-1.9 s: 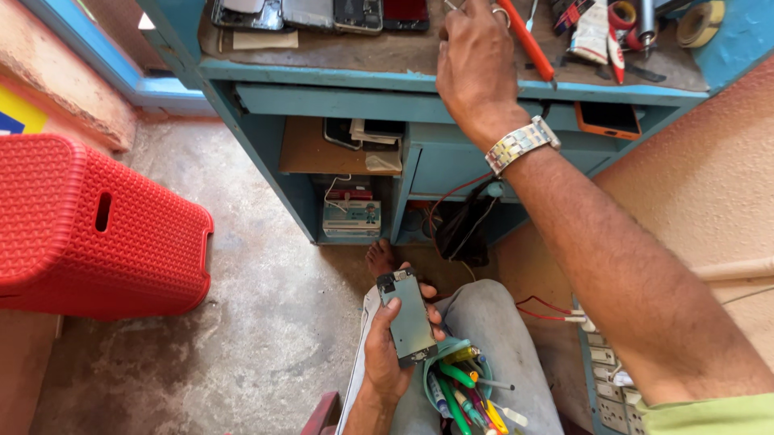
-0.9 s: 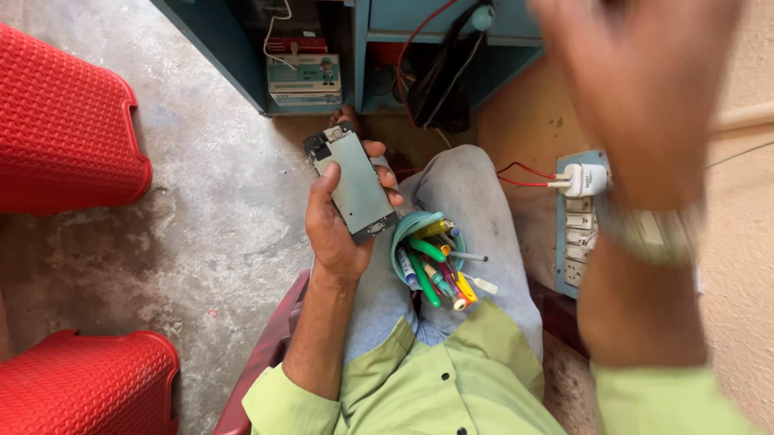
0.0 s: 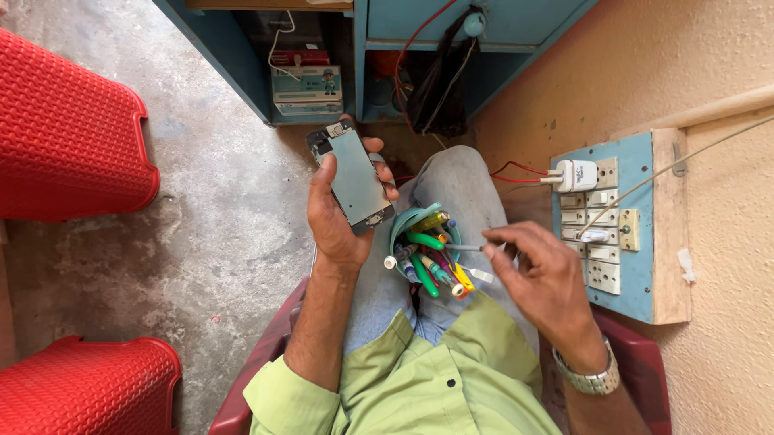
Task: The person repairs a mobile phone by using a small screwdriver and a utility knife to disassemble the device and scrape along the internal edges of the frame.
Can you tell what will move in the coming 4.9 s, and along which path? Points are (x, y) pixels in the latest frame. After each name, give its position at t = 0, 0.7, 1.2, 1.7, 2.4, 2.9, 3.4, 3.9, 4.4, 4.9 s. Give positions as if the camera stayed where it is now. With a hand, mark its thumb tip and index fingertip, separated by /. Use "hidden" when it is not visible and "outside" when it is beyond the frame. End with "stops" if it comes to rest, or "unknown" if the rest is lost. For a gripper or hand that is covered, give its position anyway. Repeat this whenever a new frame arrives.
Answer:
phone screen assembly with metal back: (351, 176) (355, 176) (371, 183) (370, 187) (377, 190) (392, 199) stops
blue-handled screwdriver: hidden (471, 229) (498, 220) (450, 251) (440, 254) (438, 256) (428, 256) stops
left hand: (324, 158)/(350, 123) (328, 158)/(352, 121) (340, 168)/(378, 140) (335, 161)/(380, 124) (348, 165)/(391, 128) (377, 183)/(397, 130) (371, 181)/(389, 129) (371, 186)/(389, 129) (380, 192)/(389, 130) (379, 195)/(384, 128)
right hand: (482, 256)/(484, 235) (485, 230)/(482, 215) (537, 215)/(527, 215) (447, 259)/(440, 244) (433, 262)/(429, 245) (426, 260)/(426, 244) (418, 264)/(424, 248) stops

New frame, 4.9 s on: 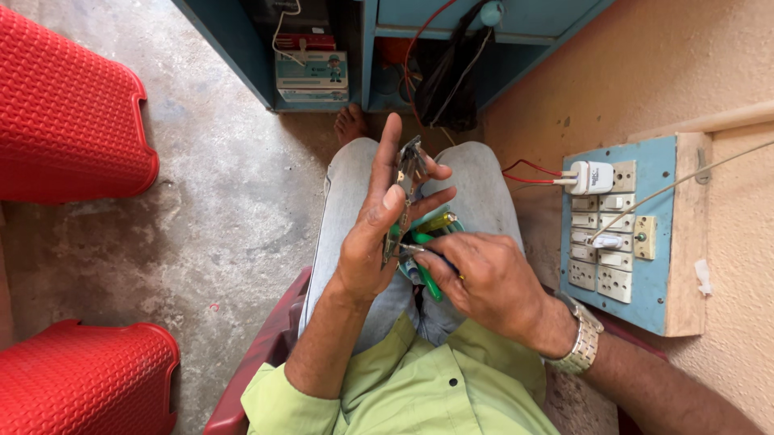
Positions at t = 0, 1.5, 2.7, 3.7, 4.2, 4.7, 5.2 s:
phone screen assembly with metal back: (403, 201) (398, 200) (382, 193) (395, 191) (399, 193) (400, 193) (391, 189)
blue-handled screwdriver: (432, 255) (434, 255) (474, 254) (462, 249) (455, 257) (457, 256) (464, 246)
left hand: (388, 195)/(395, 122) (385, 192)/(391, 120) (346, 158)/(387, 125) (376, 169)/(422, 169) (381, 171)/(417, 156) (382, 169)/(421, 159) (362, 166)/(395, 153)
right hand: (419, 264)/(432, 253) (416, 264)/(432, 248) (450, 254)/(453, 234) (424, 257)/(421, 246) (416, 262)/(412, 251) (418, 262)/(416, 252) (435, 248)/(430, 243)

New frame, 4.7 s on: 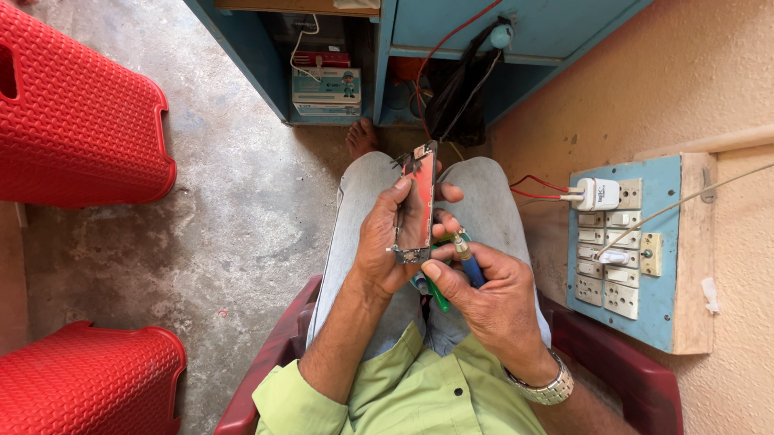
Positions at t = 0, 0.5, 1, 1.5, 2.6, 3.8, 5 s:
phone screen assembly with metal back: (416, 203) (408, 199) (407, 197) (374, 203) (410, 196) stops
blue-handled screwdriver: (470, 265) (477, 256) (476, 249) (426, 296) (476, 238) stops
left hand: (399, 180)/(437, 171) (382, 176)/(412, 164) (385, 176)/(408, 161) (362, 179)/(389, 164) (394, 177)/(402, 154) (384, 179)/(404, 136) (389, 177)/(409, 139)
right hand: (433, 270)/(430, 260) (449, 257)/(444, 252) (452, 251)/(443, 252) (393, 289)/(397, 273) (451, 245)/(447, 252) stops

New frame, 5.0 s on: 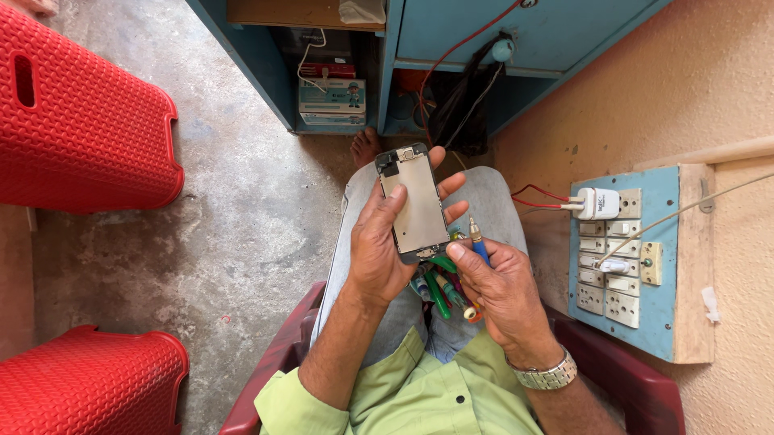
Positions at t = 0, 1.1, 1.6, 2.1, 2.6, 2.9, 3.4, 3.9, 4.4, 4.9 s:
blue-handled screwdriver: (479, 245) (477, 251) (471, 265) (475, 265) (484, 247) stops
left hand: (396, 185)/(415, 149) (402, 185)/(421, 159) (405, 189)/(428, 172) (400, 188)/(421, 166) (397, 188)/(416, 154) (398, 188)/(413, 151) (399, 189)/(418, 149) (396, 189)/(415, 149) (390, 188)/(420, 153) (388, 187)/(413, 148)
right hand: (458, 249)/(448, 258) (453, 254)/(446, 260) (438, 270)/(434, 266) (443, 267)/(440, 263) (458, 250)/(450, 250) stops

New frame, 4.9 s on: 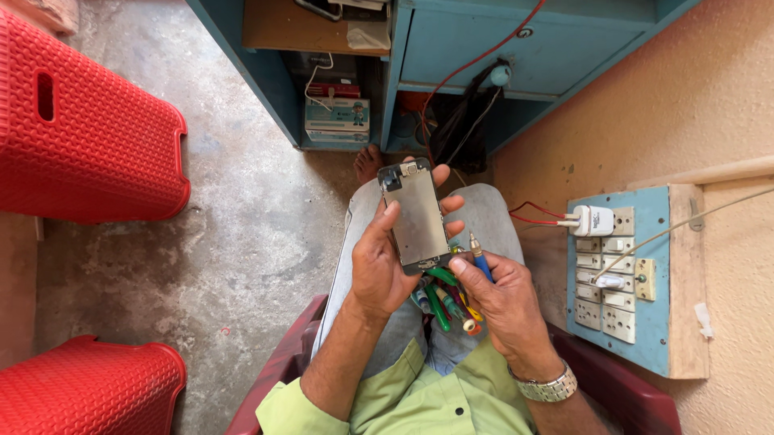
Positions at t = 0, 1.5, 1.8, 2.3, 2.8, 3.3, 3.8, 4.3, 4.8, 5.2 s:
phone screen assembly with metal back: (415, 216) (413, 218) (414, 218) (419, 223) (423, 232) (410, 226) (376, 213) (333, 209) (332, 217) (332, 216)
teal cup of tools: (440, 289) (440, 289) (440, 289) (440, 289) (440, 289) (440, 289) (446, 270) (381, 117) (282, 22) (260, 5)
blue-handled screwdriver: (480, 260) (479, 261) (481, 261) (519, 240) (507, 212) (527, 252) (481, 248) (439, 104) (334, 10) (325, 3)
slim screwdriver with cream cap: hidden hidden hidden hidden hidden (415, 289) (415, 289) (347, 82) (266, 15) hidden
left hand: (391, 202)/(416, 165) (393, 208)/(416, 166) (392, 207)/(419, 167) (390, 203)/(422, 165) (399, 214)/(427, 169) (383, 204)/(413, 162) (345, 192)/(371, 149) (293, 197)/(312, 145) (297, 209)/(315, 163) (300, 208)/(317, 164)
right hand: (458, 265)/(448, 269) (457, 267)/(446, 266) (459, 266)/(449, 265) (527, 237)/(504, 226) (510, 224)/(504, 209) (499, 258)/(500, 247) (474, 256)/(477, 256) (422, 119)/(425, 133) (322, 29)/(333, 40) (313, 11)/(327, 15)

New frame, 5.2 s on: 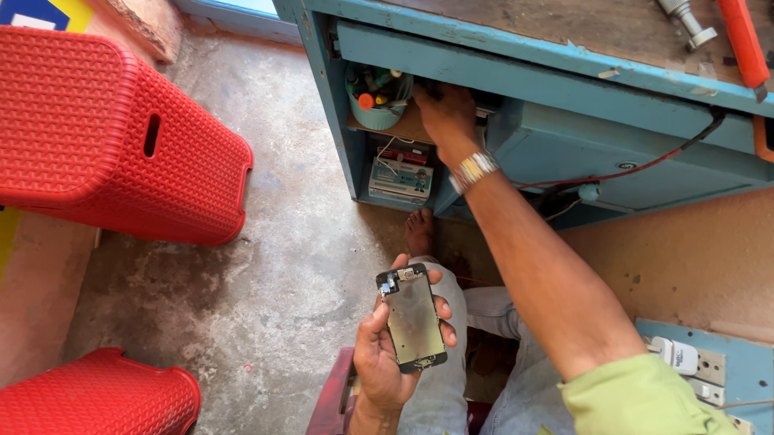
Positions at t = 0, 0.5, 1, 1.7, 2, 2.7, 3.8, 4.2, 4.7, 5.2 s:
phone screen assembly with metal back: (411, 318) (425, 315) (426, 314) (484, 299) (481, 297) (479, 310) stops
blue-handled screwdriver: (429, 89) (441, 98) (409, 89) hidden hidden hidden hidden hidden hidden hidden
silver precision screwdriver: (686, 18) (686, 18) (686, 18) outside (667, 135) (558, 309) (541, 303) (537, 298) (536, 292) (534, 288)
left hand: (381, 304)/(404, 258) (397, 299)/(421, 256) (398, 298)/(421, 257) (456, 267)/(486, 240) (456, 268)/(485, 242) (461, 276)/(498, 252) (469, 283)/(504, 264) (462, 278)/(502, 268) (464, 277)/(503, 264) (463, 276)/(506, 277)
right hand: (416, 95)/(427, 99) (423, 98)/(432, 90) (402, 86)/(400, 83) (659, 2)/outside (666, 170)/(677, 151) (545, 307)/(554, 293) (532, 306)/(530, 286) (526, 305)/(524, 283) (528, 302)/(528, 275) (526, 295)/(526, 271)

